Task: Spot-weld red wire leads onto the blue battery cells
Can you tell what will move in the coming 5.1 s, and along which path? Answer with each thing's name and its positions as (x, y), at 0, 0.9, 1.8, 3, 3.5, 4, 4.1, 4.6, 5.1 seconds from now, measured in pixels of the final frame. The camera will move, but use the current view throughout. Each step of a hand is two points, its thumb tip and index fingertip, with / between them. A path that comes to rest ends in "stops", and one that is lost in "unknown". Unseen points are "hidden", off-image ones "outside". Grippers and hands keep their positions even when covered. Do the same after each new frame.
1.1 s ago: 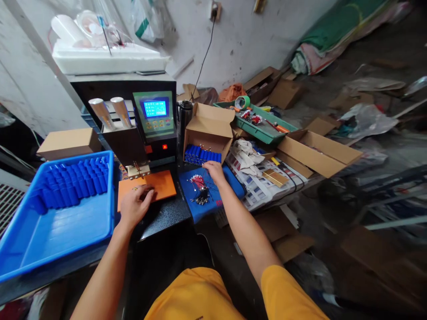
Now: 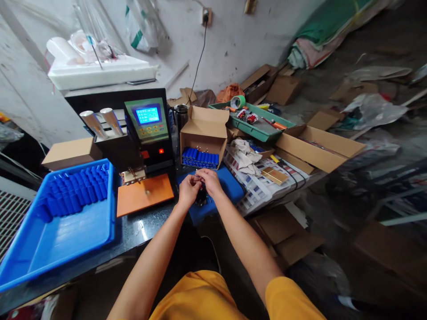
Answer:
blue battery cell: hidden hidden (116, 214) (126, 188) (143, 184) stops
red and black wire lead: (198, 179) (182, 179) (153, 185) (156, 184) (155, 185) (149, 183) (147, 182) stops
left hand: (199, 183)/(199, 181) (182, 187)/(183, 186) (128, 201)/(131, 198) (132, 189)/(127, 182) (149, 186)/(147, 183) (147, 187)/(147, 183) stops
right hand: (195, 171)/(197, 174) (182, 171)/(183, 172) (145, 191)/(150, 193) (154, 183)/(155, 186) (155, 182)/(155, 185) (150, 179)/(151, 183) (147, 178)/(148, 182) (143, 180)/(143, 180) (143, 180)/(144, 181)

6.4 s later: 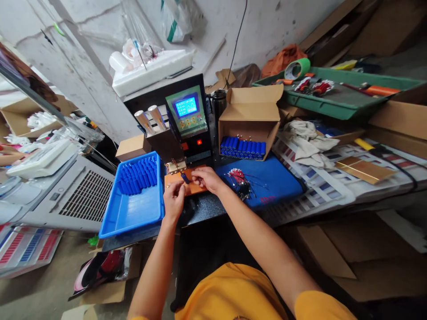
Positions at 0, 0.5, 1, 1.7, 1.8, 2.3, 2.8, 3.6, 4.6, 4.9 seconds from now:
right hand: (190, 172)/(194, 177) (185, 182)/(188, 181) (189, 178)/(192, 181) (194, 171)/(197, 176) (194, 171)/(197, 177) (190, 170)/(193, 175) (186, 171)/(187, 175) (184, 172)/(185, 175) (188, 177)/(190, 176) (187, 185)/(189, 181)

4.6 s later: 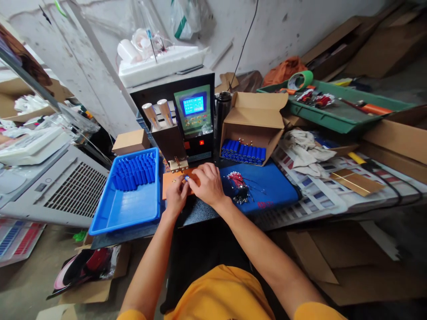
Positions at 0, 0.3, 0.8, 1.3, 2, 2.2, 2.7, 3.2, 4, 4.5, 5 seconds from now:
blue battery cell: (186, 179) (189, 182) (249, 150) (249, 148) hidden hidden hidden hidden hidden hidden hidden
red and black wire lead: hidden hidden hidden hidden hidden (229, 176) (215, 174) (192, 182) (190, 176) stops
left hand: (187, 182)/(187, 176) (187, 186)/(189, 177) (194, 187)/(191, 182) (194, 186)/(192, 182) (193, 186)/(192, 183) (193, 186)/(191, 182) (206, 183)/(206, 179) (194, 184)/(195, 187) (135, 183)/(132, 178) (181, 178)/(177, 172) (189, 179)/(187, 175)
right hand: (190, 177)/(191, 175) (187, 184)/(188, 181) (234, 155)/(233, 151) (245, 152)/(242, 149) (225, 176)/(222, 178) (226, 168)/(224, 170) (216, 164)/(216, 166) (193, 181)/(195, 183) (187, 177)/(190, 180) (192, 179)/(195, 182) (193, 174)/(194, 176)

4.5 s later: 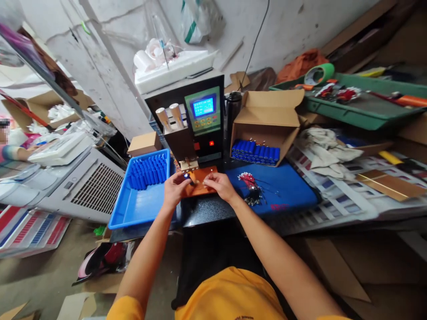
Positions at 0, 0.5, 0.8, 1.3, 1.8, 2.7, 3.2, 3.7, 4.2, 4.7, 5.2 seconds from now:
blue battery cell: (186, 177) (194, 177) (193, 177) (192, 178) (192, 177) (192, 177) (195, 178) (196, 179) (195, 179) (194, 179) (192, 181)
red and black wire lead: (204, 180) (203, 177) (199, 174) (197, 173) (196, 173) (197, 173) (201, 176) (202, 178) (199, 184) (203, 181) (204, 181)
left hand: (192, 179)/(187, 172) (199, 179)/(197, 176) (199, 179)/(197, 174) (198, 180)/(197, 174) (198, 179)/(196, 174) (197, 179)/(197, 174) (196, 184)/(190, 176) (196, 190)/(197, 188) (195, 186)/(196, 187) (200, 190)/(201, 179) (196, 182)/(197, 178)
right hand: (202, 180)/(205, 182) (203, 174)/(204, 177) (199, 171)/(200, 174) (194, 172)/(194, 173) (194, 171)/(194, 174) (195, 173)/(196, 176) (198, 172)/(202, 178) (197, 172)/(202, 178) (198, 184)/(199, 184) (205, 178)/(206, 181) (208, 173)/(210, 179)

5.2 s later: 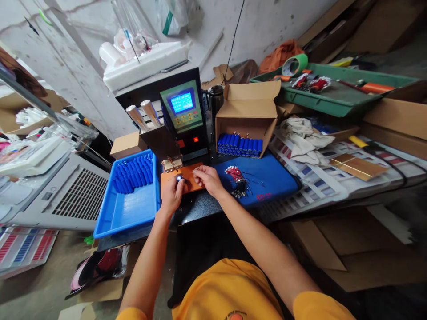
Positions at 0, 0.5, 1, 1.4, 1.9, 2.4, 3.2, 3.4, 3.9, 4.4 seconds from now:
blue battery cell: (179, 179) (178, 177) (179, 175) (180, 175) (180, 175) (180, 175) (181, 175) (181, 176) (218, 161) (244, 143)
red and black wire lead: (189, 178) (189, 178) (184, 174) (183, 172) (182, 172) (182, 172) (183, 173) hidden hidden hidden
left hand: (182, 180)/(183, 176) (182, 177)/(183, 177) (181, 177)/(183, 174) (181, 177)/(183, 174) (181, 177)/(183, 176) (180, 177)/(183, 177) (181, 178)/(184, 179) (182, 179)/(185, 174) (190, 185)/(188, 178) (191, 185)/(190, 180)
right hand: (193, 170)/(196, 176) (190, 169)/(193, 175) (185, 168)/(187, 172) (180, 169)/(183, 173) unknown

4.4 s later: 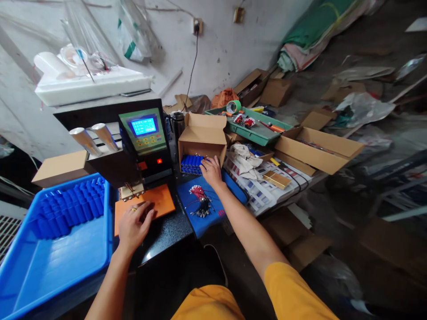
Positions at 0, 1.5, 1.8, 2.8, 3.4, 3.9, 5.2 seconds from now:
red and black wire lead: hidden hidden (192, 183) (177, 198) (156, 208) (146, 208) (146, 200)
left hand: (153, 210)/(151, 203) (151, 210)/(151, 204) (151, 210)/(151, 204) (157, 200)/(158, 199) (158, 212)/(159, 213) (138, 218)/(141, 214) (134, 203)/(130, 198)
right hand: (200, 165)/(197, 162) (188, 204)/(188, 206) (189, 179)/(189, 181) (181, 181)/(175, 187) (154, 211)/(156, 209) (141, 212)/(147, 213) (144, 196)/(150, 197)

